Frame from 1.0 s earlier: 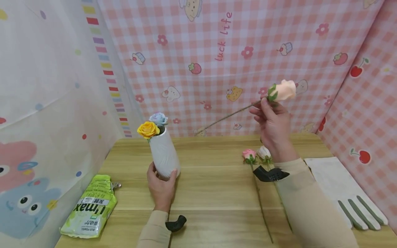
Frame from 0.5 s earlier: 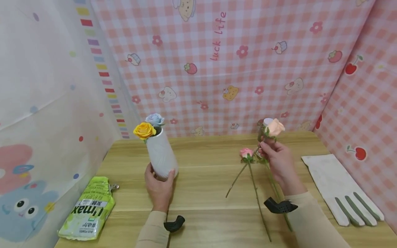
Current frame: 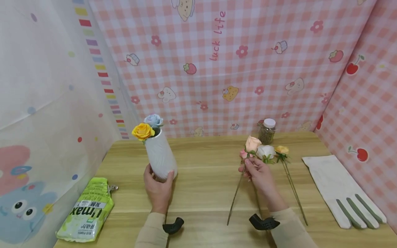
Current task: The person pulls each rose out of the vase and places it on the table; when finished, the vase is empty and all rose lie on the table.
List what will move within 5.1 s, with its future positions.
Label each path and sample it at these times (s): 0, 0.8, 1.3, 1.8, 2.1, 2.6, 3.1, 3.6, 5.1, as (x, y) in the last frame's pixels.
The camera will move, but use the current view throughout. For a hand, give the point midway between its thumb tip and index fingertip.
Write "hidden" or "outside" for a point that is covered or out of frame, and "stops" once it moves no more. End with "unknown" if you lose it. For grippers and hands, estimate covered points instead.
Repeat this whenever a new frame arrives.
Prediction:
peach rose: (252, 145) (237, 150) (233, 155) (235, 157) (235, 158) (233, 157) (231, 157) (234, 156) (235, 152)
right hand: (240, 158) (234, 168) (235, 170) (234, 172) (234, 172) (234, 173) (232, 175) (233, 175) (177, 146)

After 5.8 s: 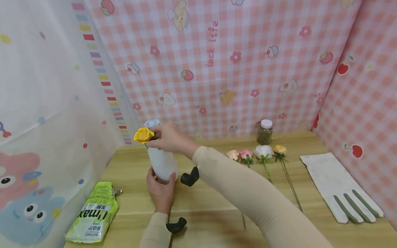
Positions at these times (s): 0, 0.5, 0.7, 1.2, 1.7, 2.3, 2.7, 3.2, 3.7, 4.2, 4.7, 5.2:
yellow rose: (144, 135) (145, 133) (148, 133) (147, 134) (150, 123) (151, 121) (153, 119) (155, 118) (159, 115) (176, 105) (226, 100) (245, 109)
right hand: (148, 138) (148, 138) (151, 139) (151, 140) (154, 133) (155, 135) (157, 136) (157, 133) (158, 129) (168, 119) (206, 110) (228, 125)

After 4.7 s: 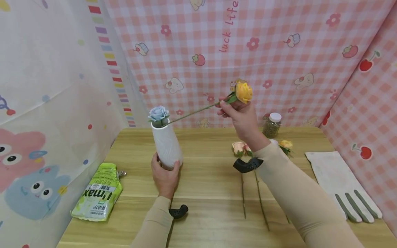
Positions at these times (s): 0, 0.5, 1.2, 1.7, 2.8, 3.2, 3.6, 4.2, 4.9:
yellow rose: (243, 92) (261, 104) (222, 141) (227, 147) stops
light blue rose: (159, 114) (159, 114) (159, 114) (159, 114) (159, 114) (159, 114) (159, 114) (159, 114) (148, 120)
right hand: (219, 102) (240, 119) (223, 154) (223, 159) (222, 160) (225, 157) (213, 133) (165, 120) (154, 123)

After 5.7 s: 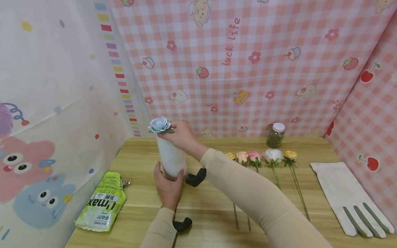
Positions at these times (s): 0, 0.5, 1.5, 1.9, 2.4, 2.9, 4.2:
light blue rose: (159, 125) (165, 119) (171, 117) (188, 107) (227, 95) (250, 103) (215, 155)
right hand: (160, 132) (165, 129) (169, 127) (180, 117) (213, 103) (235, 113) (213, 165)

